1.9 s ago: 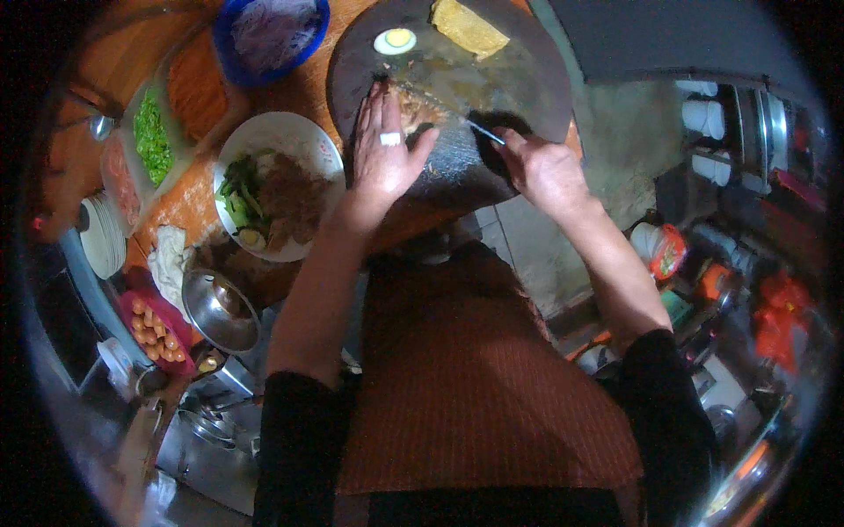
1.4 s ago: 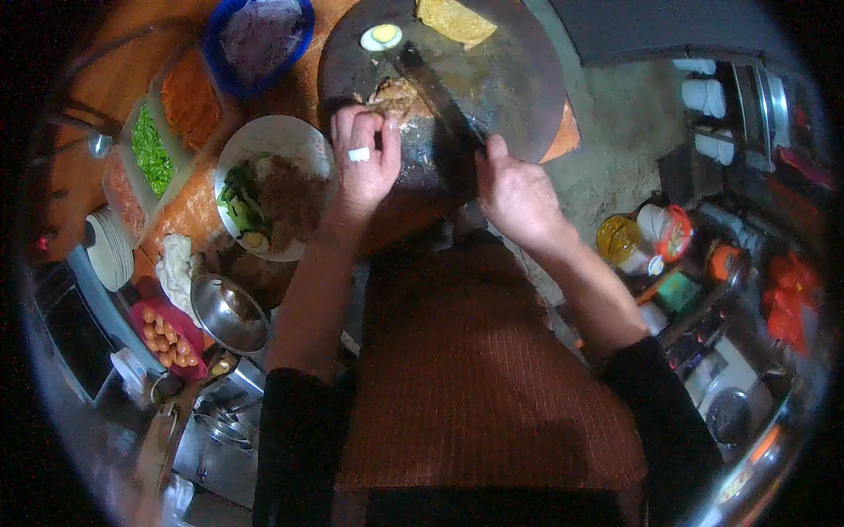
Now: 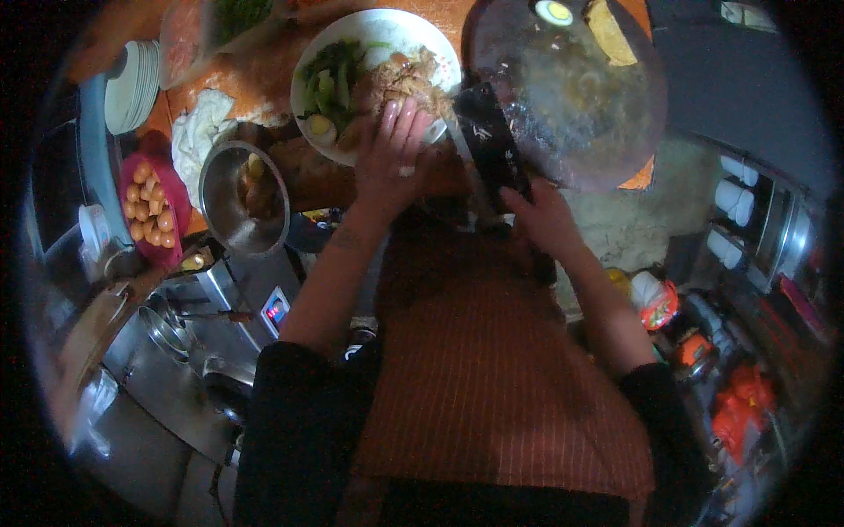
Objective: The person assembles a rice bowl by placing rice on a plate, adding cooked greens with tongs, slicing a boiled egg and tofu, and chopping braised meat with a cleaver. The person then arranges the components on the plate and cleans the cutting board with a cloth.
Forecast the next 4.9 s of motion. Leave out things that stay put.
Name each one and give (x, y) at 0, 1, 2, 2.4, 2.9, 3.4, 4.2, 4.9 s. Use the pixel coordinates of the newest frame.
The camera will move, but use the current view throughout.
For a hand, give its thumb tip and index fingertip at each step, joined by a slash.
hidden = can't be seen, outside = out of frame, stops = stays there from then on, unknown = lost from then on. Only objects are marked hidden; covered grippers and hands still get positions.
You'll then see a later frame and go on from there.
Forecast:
black cleaver: (488, 145) (509, 129) (524, 113) (537, 130) (585, 120) (530, 93) (553, 108) (527, 99)
chunk of braised meat: (252, 195) (252, 195) (257, 184) (251, 147) (502, 95) (491, 109) (475, 121) (253, 173)
left hand: (433, 146)/(429, 115) (444, 115)/(427, 78) (280, 199)/(264, 178) (273, 158)/(265, 127) (504, 106)/(492, 79) (490, 112)/(472, 92) (463, 114)/(465, 94) (274, 182)/(254, 173)
right hand: (506, 190)/(515, 202) (533, 175)/(541, 182) (547, 162)/(558, 171) (553, 176)/(557, 184) (609, 176)/(616, 180) (561, 171)/(570, 170) (574, 159)/(586, 160) (595, 157)/(602, 151)

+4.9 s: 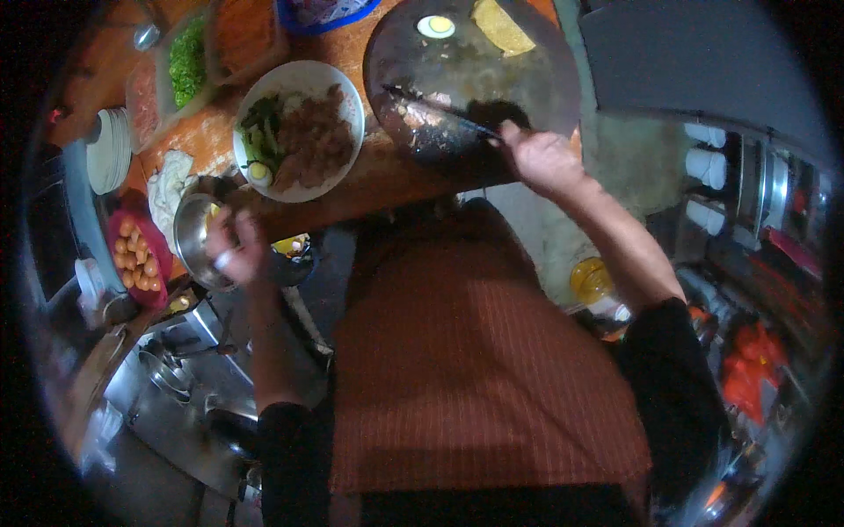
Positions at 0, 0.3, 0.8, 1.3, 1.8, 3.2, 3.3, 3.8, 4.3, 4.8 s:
black cleaver: (435, 109) (501, 123) (366, 130) (397, 144) (410, 149) (428, 150) (431, 149) (472, 103) (472, 100) (467, 113)
chunk of braised meat: (218, 217) (216, 246) stops
left hand: (233, 223)/(217, 217) (460, 125)/(440, 77) (355, 101)/(346, 75) (303, 136)/(301, 118) (319, 123)/(322, 101) (324, 80)/(322, 74) (310, 87)/(307, 82) (292, 125)/(288, 117) (296, 153)/(279, 138) (217, 305)/(205, 307)
right hand: (512, 147)/(519, 141) (500, 155)/(507, 171) (381, 166)/(388, 175) (428, 189)/(442, 195) (442, 195)/(451, 200) (457, 198)/(462, 202) (459, 194)/(464, 198) (512, 144)/(533, 132) (512, 135)/(523, 106) (357, 155)/(353, 147)

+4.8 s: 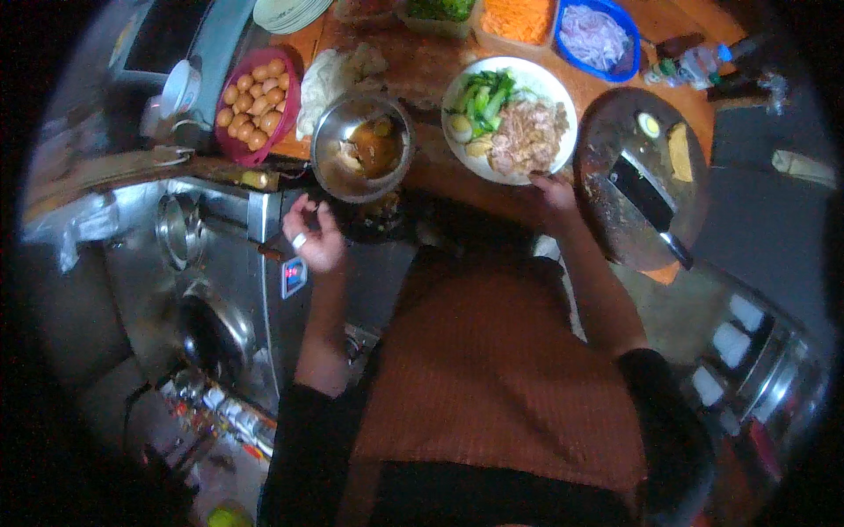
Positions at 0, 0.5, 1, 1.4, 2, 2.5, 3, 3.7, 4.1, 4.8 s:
black cleaver: (642, 192) (642, 192) (642, 192) (642, 192) (642, 192) (642, 192) (642, 192) (642, 192) (642, 192) (645, 215)
white plate of rice and greens: (509, 120) (486, 111) outside outside hidden hidden outside stops
steel bowl of braising sauce: (361, 145) (361, 145) (361, 145) (361, 145) (361, 145) (370, 156) (320, 76) outside outside outside
pile of chopped braised meat: (530, 136) (506, 128) outside outside hidden hidden outside stops
chunk of braised meat: (351, 155) (351, 155) hidden hidden hidden (349, 159) (294, 90) hidden hidden hidden
left hand: (324, 203)/(309, 196) (204, 205)/(190, 197) (162, 157)/(159, 135) (163, 157)/(154, 143) (158, 159)/(145, 147) (153, 143)/(140, 128) (150, 144)/(145, 125) (150, 151)/(133, 139) (143, 142)/(126, 127) (629, 155)/(647, 125)
right hand: (532, 173)/(527, 164) (540, 176)/(540, 153) outside outside outside (420, 140)/(429, 135) (377, 62)/(382, 64) outside (424, 115)/(432, 108) (648, 269)/(662, 252)

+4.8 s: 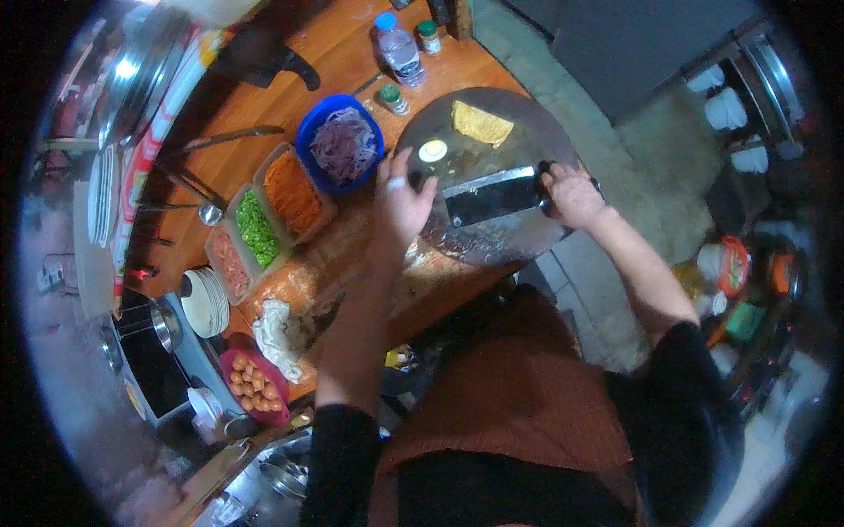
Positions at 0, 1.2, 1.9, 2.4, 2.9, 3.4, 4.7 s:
black cleaver: (491, 198) (491, 196) (475, 201) (475, 201) (475, 201) (475, 201) (500, 176)
boiled egg half: (433, 150) (398, 211) (397, 227) (347, 252) (234, 299) (181, 324) hidden
yellow tofu slice: (481, 124) (481, 124) (471, 121) (387, 213) (186, 313) hidden hidden
left hand: (427, 186)/(407, 155) (397, 214)/(397, 204) (407, 232)/(399, 225) (348, 244)/(353, 239) (186, 328)/(186, 320) (175, 320)/(175, 320) (290, 329)/(279, 331)
right hand: (559, 207)/(552, 182) (563, 197)/(556, 175) (506, 138)/(510, 128) (395, 191)/(389, 183) (286, 288)/(281, 277) (348, 291)/(348, 276) (560, 179)/(547, 153)

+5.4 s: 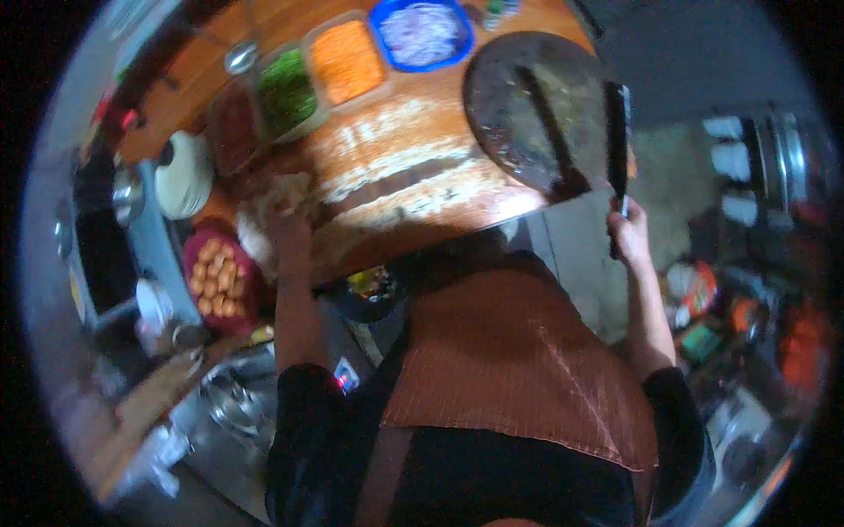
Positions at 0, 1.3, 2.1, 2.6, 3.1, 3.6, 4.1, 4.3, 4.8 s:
black cleaver: (618, 138) (692, 193) (678, 172) (703, 185) (692, 197) (688, 189) (685, 189) (683, 198) (707, 183)
off-white cleaning cloth: (274, 211) (476, 171) (535, 101) (548, 153) (516, 106) (561, 157) (480, 77) (526, 50) (529, 184)
left hand: (299, 206)/(285, 192) (497, 159)/(485, 140) (556, 106)/(550, 89) (553, 180)/(560, 154) (521, 122)/(522, 98) (567, 180)/(574, 161) (489, 77)/(473, 67) (529, 55)/(525, 45) (545, 197)/(548, 178)
right hand: (610, 215)/(611, 210) (658, 256)/(663, 251) (647, 250)/(650, 243) (658, 254)/(665, 252) (651, 268)/(655, 263) (649, 257)/(652, 251) (651, 267)/(653, 260) (649, 273)/(652, 268) (663, 255)/(667, 248)

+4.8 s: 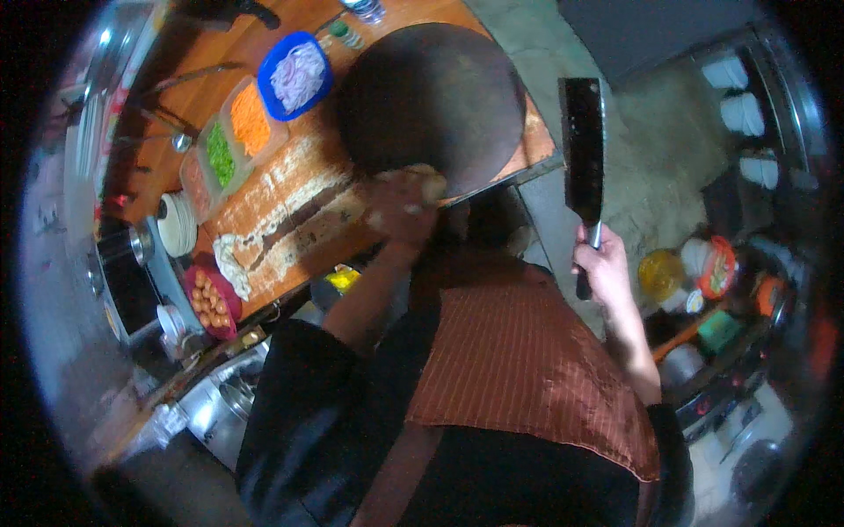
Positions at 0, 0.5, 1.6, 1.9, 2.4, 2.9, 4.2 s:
black cleaver: (583, 148) (564, 153) (513, 224) (529, 160) (374, 89) (465, 51) hidden
off-white cleaning cloth: (409, 192) (390, 221) (443, 187) (398, 180) (402, 209) (650, 107) hidden
left hand: (440, 199)/(435, 181) (403, 223)/(396, 206) (408, 143)/(440, 124) (358, 162)/(392, 146) (351, 198)/(384, 172) (637, 68)/(657, 80) unknown
right hand: (576, 249)/(578, 240) (581, 243)/(577, 231) (554, 240)/(558, 239) (572, 211)/(571, 201) (454, 106)/(426, 87) (655, 152)/(638, 133) unknown

